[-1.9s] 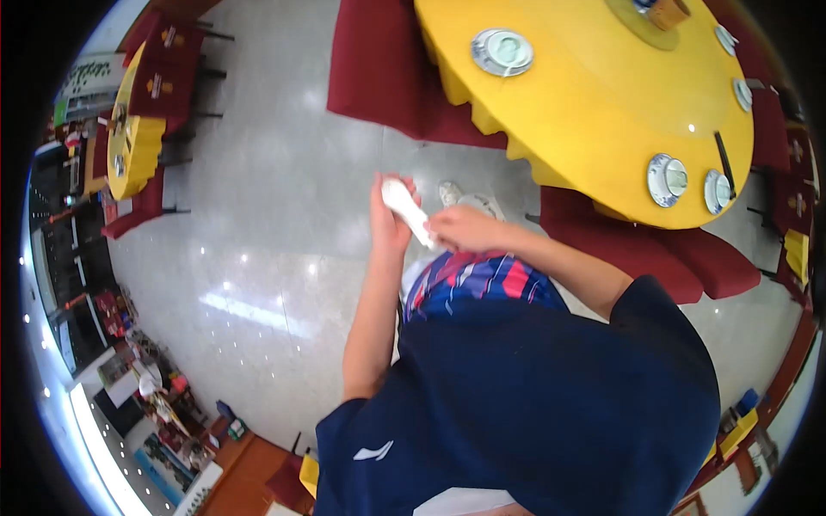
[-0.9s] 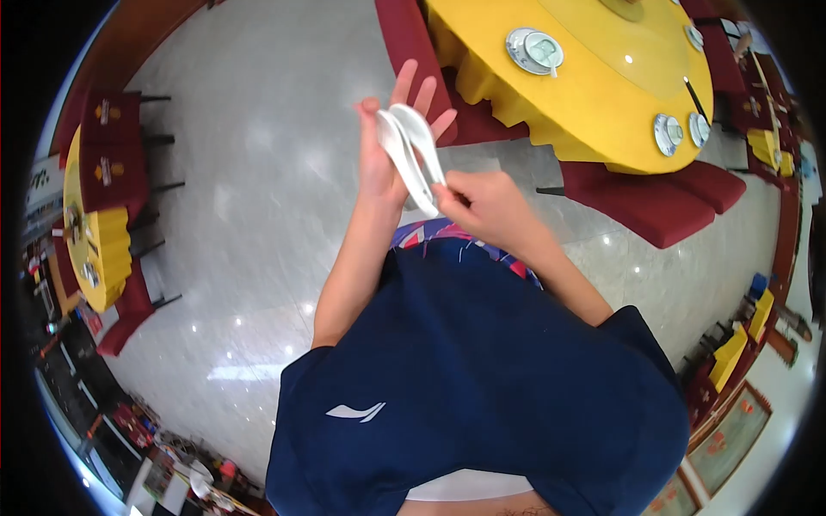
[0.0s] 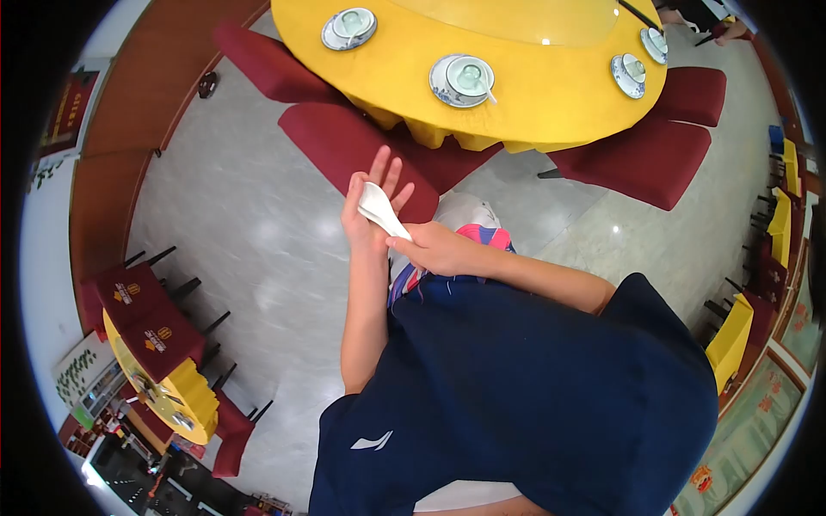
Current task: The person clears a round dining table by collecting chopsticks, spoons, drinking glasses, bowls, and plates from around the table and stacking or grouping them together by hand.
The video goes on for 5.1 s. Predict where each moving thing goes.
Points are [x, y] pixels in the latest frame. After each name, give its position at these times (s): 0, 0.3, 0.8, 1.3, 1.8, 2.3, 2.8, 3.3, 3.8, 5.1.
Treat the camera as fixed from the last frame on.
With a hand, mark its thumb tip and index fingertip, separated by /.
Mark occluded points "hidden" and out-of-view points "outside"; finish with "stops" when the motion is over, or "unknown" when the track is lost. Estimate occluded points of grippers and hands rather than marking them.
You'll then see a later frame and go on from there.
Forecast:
stack of white ceramic spoons: [382, 213] [391, 194] [323, 212] [253, 212] [204, 166] [193, 95] [178, 46] [171, 23] outside hidden
white ceramic spoon: [485, 89] [485, 89] [495, 69] [231, 208] hidden hidden hidden hidden hidden hidden
white ceramic spoon: [350, 36] [350, 36] [350, 36] [350, 36] [350, 36] [357, 26] [167, 32] [165, 19] hidden hidden
left hand: [358, 172]/[367, 165] [362, 152]/[372, 155] [296, 177]/[311, 175] [218, 191]/[244, 177] [190, 141]/[197, 138] [189, 75]/[194, 72] [178, 27]/[187, 27] [174, 9]/[179, 9] outside unknown
right hand: [391, 239]/[396, 247] [443, 127]/[451, 138] [490, 85]/[496, 93] [241, 221]/[256, 246] [318, 59]/[341, 64] [357, 31]/[362, 42] [171, 40]/[166, 51] [161, 24]/[162, 34] outside unknown

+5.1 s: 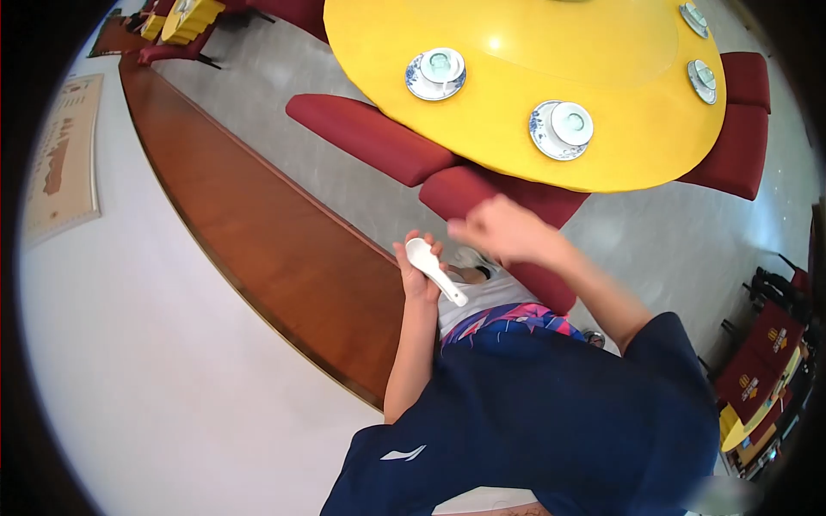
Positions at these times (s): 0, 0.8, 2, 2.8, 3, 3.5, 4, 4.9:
stack of white ceramic spoons: [432, 270] [280, 175] [207, 41] outside outside outside outside hidden
white ceramic spoon: [447, 81] [371, 49] [195, 35] hidden hidden hidden hidden hidden
left hand: [389, 247]/[412, 232] [258, 151]/[272, 147] [202, 29]/[211, 27] outside outside outside outside unknown
right hand: [458, 228]/[484, 244] [386, 72]/[397, 84] outside outside outside outside unknown

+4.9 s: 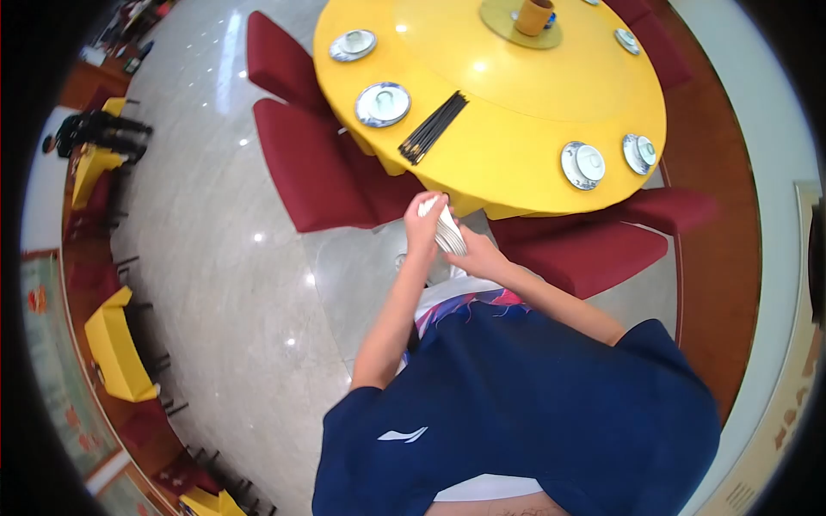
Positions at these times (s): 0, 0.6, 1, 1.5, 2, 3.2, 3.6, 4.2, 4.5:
stack of white ceramic spoons: [444, 227] [470, 128] [475, 118] [470, 119] [466, 121] [457, 117] stops
small clear drinking glass: [383, 103] [383, 103] [383, 103] [383, 103] [383, 103] [392, 97] [381, 113] [390, 95] [448, 96]
left hand: [445, 198]/[440, 194] [486, 115]/[481, 112] [489, 108]/[487, 104] [482, 107]/[483, 100] [478, 107]/[476, 96] [409, 87]/[407, 75] [388, 99]/[376, 94] [398, 93]/[393, 79] [455, 98]/[453, 80]
right hand: [445, 256]/[454, 240] [458, 134]/[476, 141] [462, 124]/[474, 130] [456, 125]/[470, 130] [468, 120]/[479, 130] [466, 113]/[471, 116] [475, 118]/[478, 122] [483, 131]/[487, 132] [578, 146]/[592, 141]

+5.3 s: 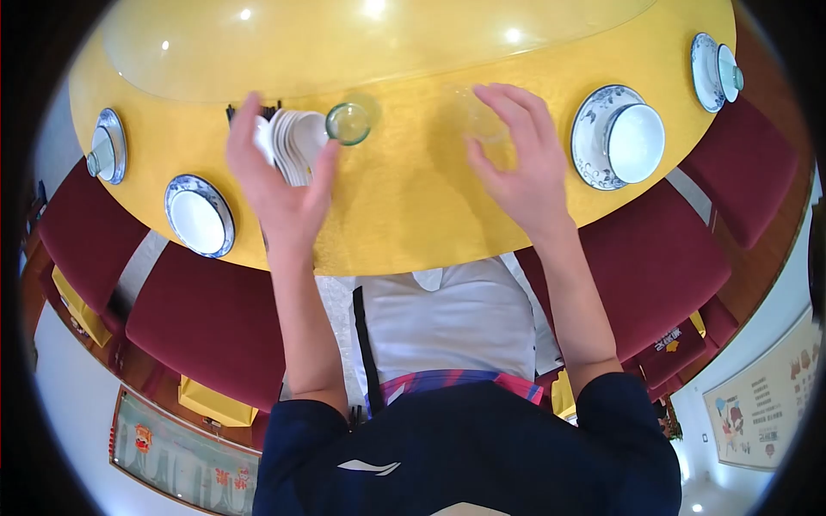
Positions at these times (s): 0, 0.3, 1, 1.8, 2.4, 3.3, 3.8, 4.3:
small clear drinking glass: [479, 115] [416, 108] [426, 106] [426, 106] [426, 106] [426, 106] [426, 106] hidden
small clear drinking glass: [99, 159] [99, 159] [102, 158] [468, 107] [474, 101] stops
small clear drinking glass: [733, 76] [733, 76] [733, 76] [747, 82] [555, 101] [517, 98] stops
left hand: [340, 139]/[285, 99] [128, 183]/[94, 206] [101, 153]/[87, 151] [483, 130]/[498, 88] [485, 193]/[478, 117] [362, 395]/[362, 383] [262, 430]/[257, 426] [211, 406]/[213, 400]
right hand: [478, 138]/[480, 93] [416, 126]/[414, 83] [605, 191]/[639, 160] [737, 70]/[750, 64] [532, 117]/[559, 74] [379, 372]/[360, 363] [275, 429]/[264, 423] [195, 383]/[193, 374]

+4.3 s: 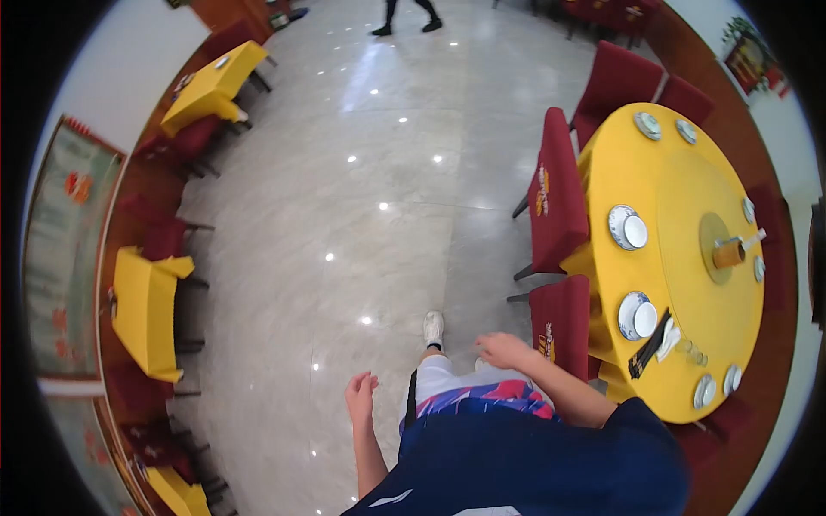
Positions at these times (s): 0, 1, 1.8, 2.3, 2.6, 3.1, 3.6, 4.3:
small clear drinking glass: [649, 124] [649, 124] [649, 124] [653, 119] [625, 34] [609, 4] [657, 33] [706, 68]
small clear drinking glass: [688, 130] [688, 130] [688, 130] [688, 130] [688, 130] [688, 130] [688, 130] [711, 103]
left hand: [366, 379]/[369, 377] [468, 75]/[473, 84] [509, 16]/[510, 16] [563, 16]/[561, 21] [596, 25]/[599, 30] [611, 8]/[613, 15] [660, 34]/[659, 37] [708, 68]/[708, 73]
right hand: [482, 354]/[481, 347] [530, 83]/[528, 85] [639, 96]/[644, 102] [651, 117]/[659, 123] [625, 32]/[631, 38] outside [688, 106]/[695, 114] [718, 88]/[720, 94]

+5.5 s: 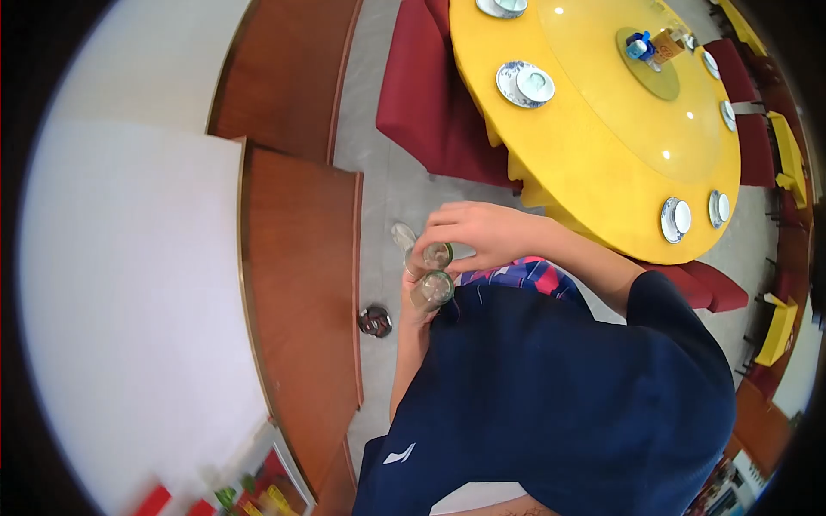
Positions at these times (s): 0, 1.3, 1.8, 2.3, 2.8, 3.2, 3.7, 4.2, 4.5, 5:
small clear drinking glass: [432, 292] [378, 29] outside outside outside outside outside outside outside outside
small clear drinking glass: [434, 255] [402, 57] [432, 22] outside outside outside outside outside outside outside
small clear drinking glass: [536, 84] [527, 69] outside outside outside outside outside outside outside outside
small clear drinking glass: [511, 3] [511, 3] [511, 3] [511, 3] [511, 3] outside [540, 13] outside outside outside
left hand: [435, 264]/[433, 247] [386, 19]/[413, 31] outside outside outside outside outside outside outside outside
right hand: [454, 269]/[425, 252] [513, 63]/[531, 60] outside outside outside outside outside outside outside unknown

